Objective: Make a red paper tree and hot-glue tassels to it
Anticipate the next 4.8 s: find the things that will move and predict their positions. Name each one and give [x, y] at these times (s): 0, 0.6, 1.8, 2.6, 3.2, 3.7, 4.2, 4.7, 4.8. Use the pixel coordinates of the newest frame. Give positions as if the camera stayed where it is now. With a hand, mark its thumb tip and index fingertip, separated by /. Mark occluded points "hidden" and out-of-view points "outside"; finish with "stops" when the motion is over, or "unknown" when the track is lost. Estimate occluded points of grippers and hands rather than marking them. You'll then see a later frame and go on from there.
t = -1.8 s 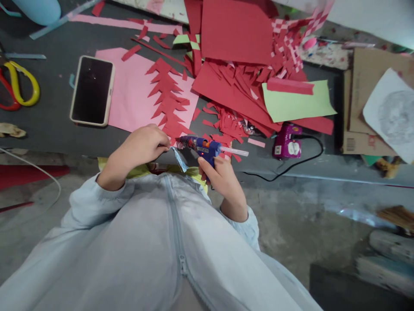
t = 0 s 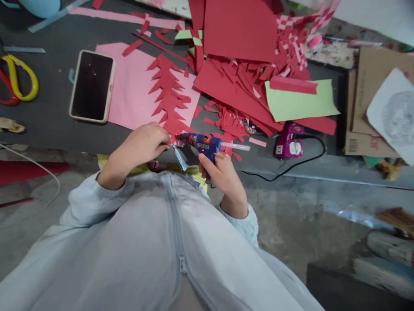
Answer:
blue hot glue gun: [204, 143] [214, 145] [228, 149] [223, 132] [206, 143] [196, 144] stops
light blue tassel: [179, 156] [179, 156] [180, 152] [196, 146] [184, 149] [181, 150] [182, 147] stops
left hand: [168, 145]/[168, 150] [169, 133]/[171, 138] [173, 126]/[178, 130] [188, 136]/[186, 138] [173, 128]/[175, 120] [174, 123]/[176, 120] [175, 126]/[174, 129] [172, 130]/[170, 135] [171, 130]/[169, 136]
right hand: [197, 155]/[202, 172] [205, 154]/[201, 163] [221, 158]/[211, 163] [193, 148]/[196, 142] [189, 148]/[190, 148] [183, 150]/[190, 149] [185, 152]/[190, 148] stops

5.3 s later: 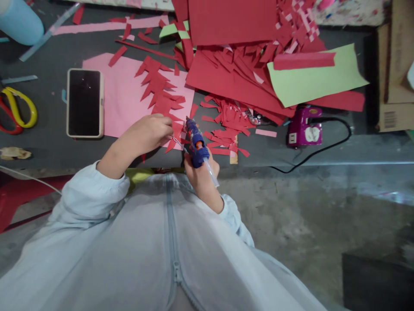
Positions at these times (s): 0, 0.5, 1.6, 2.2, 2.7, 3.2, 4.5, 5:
blue hot glue gun: [197, 146] [194, 146] [205, 154] [208, 144] [198, 144] stops
light blue tassel: [182, 148] [181, 150] [186, 156] [187, 158] [181, 149] stops
left hand: [168, 135]/[167, 140] [164, 131]/[165, 135] [163, 129]/[166, 131] [165, 129]/[167, 130] [166, 135]/[163, 134] [167, 134]/[165, 131] [167, 153]/[179, 145] [165, 153]/[175, 144]
right hand: [187, 155]/[192, 150] [185, 155]/[191, 150] [195, 161]/[200, 160] [193, 152]/[195, 151] [186, 151]/[191, 149] stops

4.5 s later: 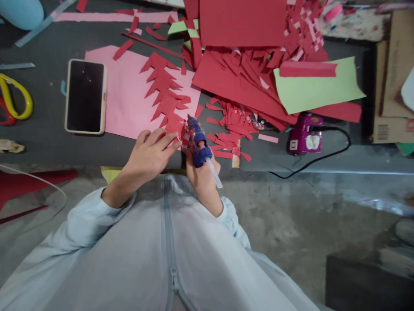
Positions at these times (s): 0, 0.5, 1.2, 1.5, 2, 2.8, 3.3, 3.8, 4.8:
blue hot glue gun: [199, 144] [198, 145] [217, 158] [208, 160] [198, 160] [197, 157] [197, 156] [199, 155] [218, 156]
light blue tassel: [184, 149] [184, 150] [191, 163] stops
right hand: [189, 151]/[191, 149] [189, 150]/[191, 149] [204, 164]/[204, 174] [197, 167]/[203, 184] [193, 167]/[202, 185] [192, 165]/[200, 185] [193, 164]/[202, 186] [196, 163]/[204, 185] [207, 166]/[206, 167]

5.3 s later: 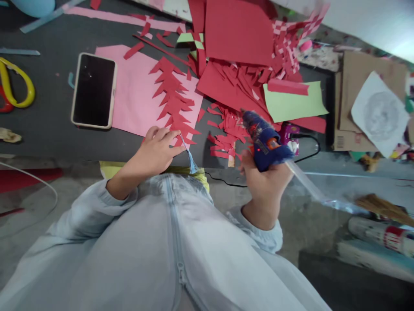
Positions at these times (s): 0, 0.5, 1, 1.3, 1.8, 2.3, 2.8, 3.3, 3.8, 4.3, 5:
blue hot glue gun: [264, 142] [254, 148] [253, 155] [252, 152] [241, 141] [243, 144] stops
light blue tassel: [192, 163] [190, 162] [190, 159] [190, 158] [191, 160] [191, 160] [188, 151] [186, 148] [184, 154] stops
left hand: [169, 152]/[184, 149] [166, 144]/[172, 151] [167, 136]/[172, 142] [165, 136]/[171, 141] [165, 139]/[172, 144] [155, 141]/[162, 144] [169, 150]/[167, 149] [169, 154]/[164, 161] [167, 169]/[166, 171] [174, 177]/[174, 178] [178, 179]/[179, 181]
right hand: [242, 152]/[245, 151] [247, 160]/[257, 151] [251, 166]/[259, 159] [250, 162]/[260, 157] [234, 149]/[247, 145] [227, 149]/[221, 151] [186, 154]/[193, 154] [190, 152]/[191, 153] [189, 160]/[189, 163] [187, 163]/[188, 165] [188, 164]/[188, 165]

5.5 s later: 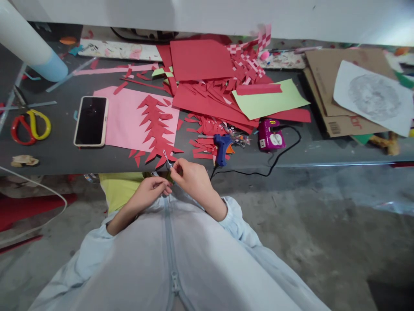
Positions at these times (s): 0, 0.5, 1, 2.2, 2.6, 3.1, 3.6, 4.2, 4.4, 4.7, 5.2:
light blue tassel: [168, 163] [171, 166] [172, 178] [164, 193] [163, 193] [161, 193] [161, 194] [163, 191] [163, 192] [163, 187] [162, 184]
red paper tree: [156, 129] [156, 129] [156, 129] [162, 143] [162, 142] [159, 141] stops
left hand: [170, 184]/[171, 190] [168, 178]/[172, 181] [166, 181]/[171, 178] [170, 182]/[169, 187] [169, 181]/[170, 188] [168, 179]/[169, 186] [167, 179]/[168, 186] [167, 184]/[167, 188] [166, 186]/[167, 189] [169, 187]/[169, 191] [168, 184]/[167, 181]
right hand: [173, 170]/[174, 171] [174, 173]/[176, 174] [175, 183]/[176, 184] [173, 173]/[170, 173] [172, 175]/[170, 176] [176, 173]/[176, 176] [188, 182]/[185, 184] [175, 191]/[174, 193] [174, 189]/[169, 187] [175, 190]/[167, 188] [171, 186]/[171, 192]

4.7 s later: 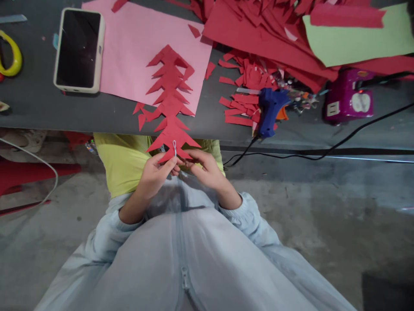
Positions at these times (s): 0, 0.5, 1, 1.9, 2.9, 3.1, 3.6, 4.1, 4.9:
light blue tassel: [175, 155] [174, 151] [174, 150] [176, 159] [183, 150] [183, 150] [187, 171] [184, 175] [181, 161]
red paper tree: [171, 103] [170, 103] [171, 102] [174, 100] [177, 93] [177, 97] [178, 97] [177, 96] [180, 103]
left hand: [181, 158]/[179, 163] [180, 154]/[178, 151] [180, 153]/[174, 158] [182, 166]/[181, 163] [177, 176]/[176, 169] [179, 170]/[175, 148] [190, 180]/[194, 170] [188, 175]/[193, 176] [172, 149]/[169, 151]
right hand: [188, 164]/[177, 160] [183, 158]/[183, 166] [183, 158]/[182, 167] [188, 149]/[186, 161] [194, 139]/[190, 152] [190, 142]/[189, 156] [193, 141]/[191, 154] [190, 143]/[189, 155] [195, 155]/[192, 163]

